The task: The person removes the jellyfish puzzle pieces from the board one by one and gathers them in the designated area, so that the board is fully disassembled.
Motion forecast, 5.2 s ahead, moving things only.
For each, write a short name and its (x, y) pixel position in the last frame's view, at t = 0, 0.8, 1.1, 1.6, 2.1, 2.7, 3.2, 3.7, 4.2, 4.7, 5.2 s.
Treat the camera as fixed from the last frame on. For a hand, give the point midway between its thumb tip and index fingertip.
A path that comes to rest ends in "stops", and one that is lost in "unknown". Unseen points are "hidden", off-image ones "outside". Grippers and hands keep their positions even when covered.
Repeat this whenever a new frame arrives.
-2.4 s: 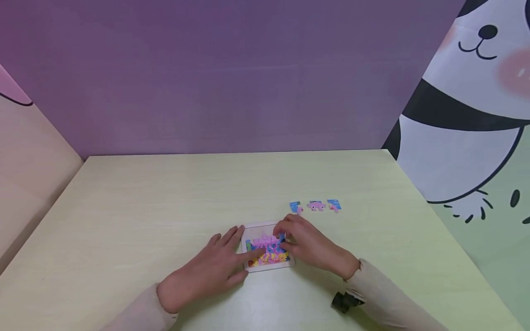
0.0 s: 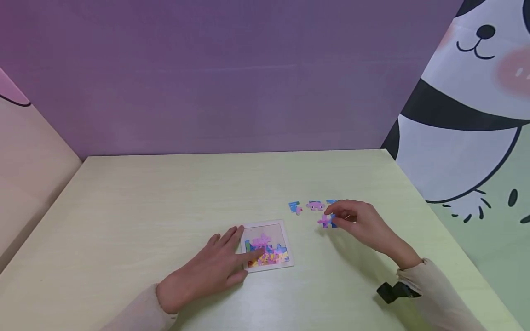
right hand: (336, 217) (347, 216) (346, 217) (345, 218) (345, 215) (331, 213) (285, 226) (272, 236) stops

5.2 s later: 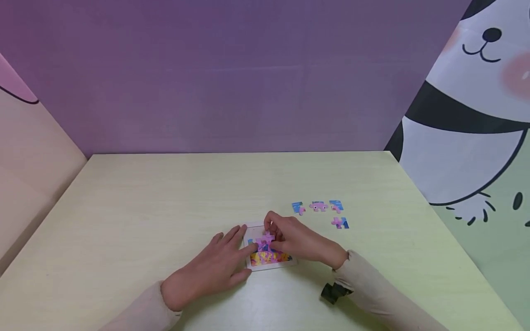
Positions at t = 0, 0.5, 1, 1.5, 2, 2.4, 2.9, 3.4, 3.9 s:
pink and purple center puzzle piece: (267, 240) (272, 237) (285, 229) (301, 222) (313, 214) (317, 216) (318, 221) stops
right hand: (278, 237) (280, 233) (293, 224) (309, 217) (321, 212) (325, 213) (326, 218) stops

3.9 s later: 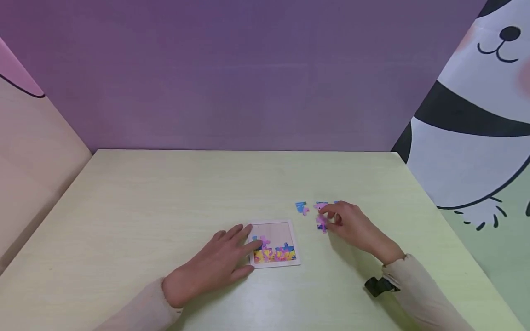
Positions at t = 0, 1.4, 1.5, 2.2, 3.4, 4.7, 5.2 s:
green and pink edge puzzle piece: (261, 241) (261, 241) (261, 241) (259, 238) (261, 237) (279, 231) (299, 227)
left hand: (267, 251) (262, 247) (263, 247) (263, 245) (265, 252) (265, 261) (265, 260)
right hand: (329, 219) (273, 231) (272, 233) (272, 236) (275, 235) (291, 227) (312, 224)

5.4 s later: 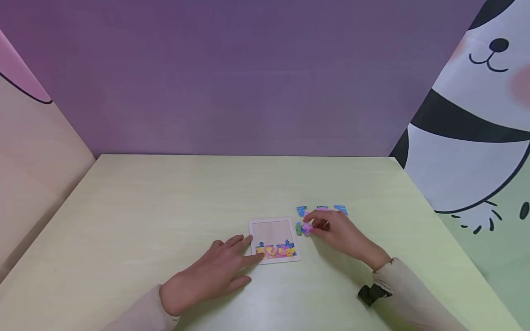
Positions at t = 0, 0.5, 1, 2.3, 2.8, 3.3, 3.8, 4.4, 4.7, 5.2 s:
blue and orange corner puzzle piece: (289, 250) (289, 250) (289, 250) (289, 250) (289, 249) (288, 247) (288, 247) (289, 247) (289, 245) (300, 245)
right hand: (315, 227) (317, 226) (318, 227) (298, 241) (294, 248) (294, 246) (295, 246) (299, 244) (299, 241) (308, 239)

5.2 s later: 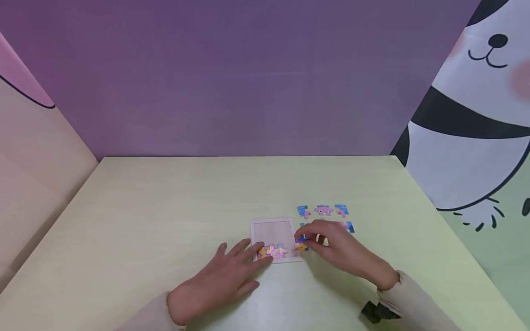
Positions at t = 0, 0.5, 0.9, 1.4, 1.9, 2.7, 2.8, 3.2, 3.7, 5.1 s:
blue and orange corner puzzle piece: (301, 246) (314, 243) (325, 247) (341, 250) (354, 249) stops
right hand: (310, 240) (324, 237) (333, 240) (348, 243) (360, 242) (357, 238) (357, 237) (346, 232) (315, 232) (285, 247)

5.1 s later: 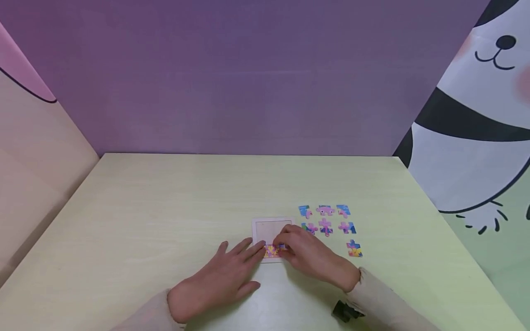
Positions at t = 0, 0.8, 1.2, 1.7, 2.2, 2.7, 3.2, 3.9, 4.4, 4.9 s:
yellow and pink edge puzzle piece: (277, 250) (277, 248) (280, 249) (298, 252) (315, 248) (328, 247) (329, 248) (328, 248) (328, 249) hidden
right hand: (286, 247) (286, 246) (292, 246) (308, 250) (324, 246) (337, 243) (337, 245) (336, 244) (334, 242) (321, 235)

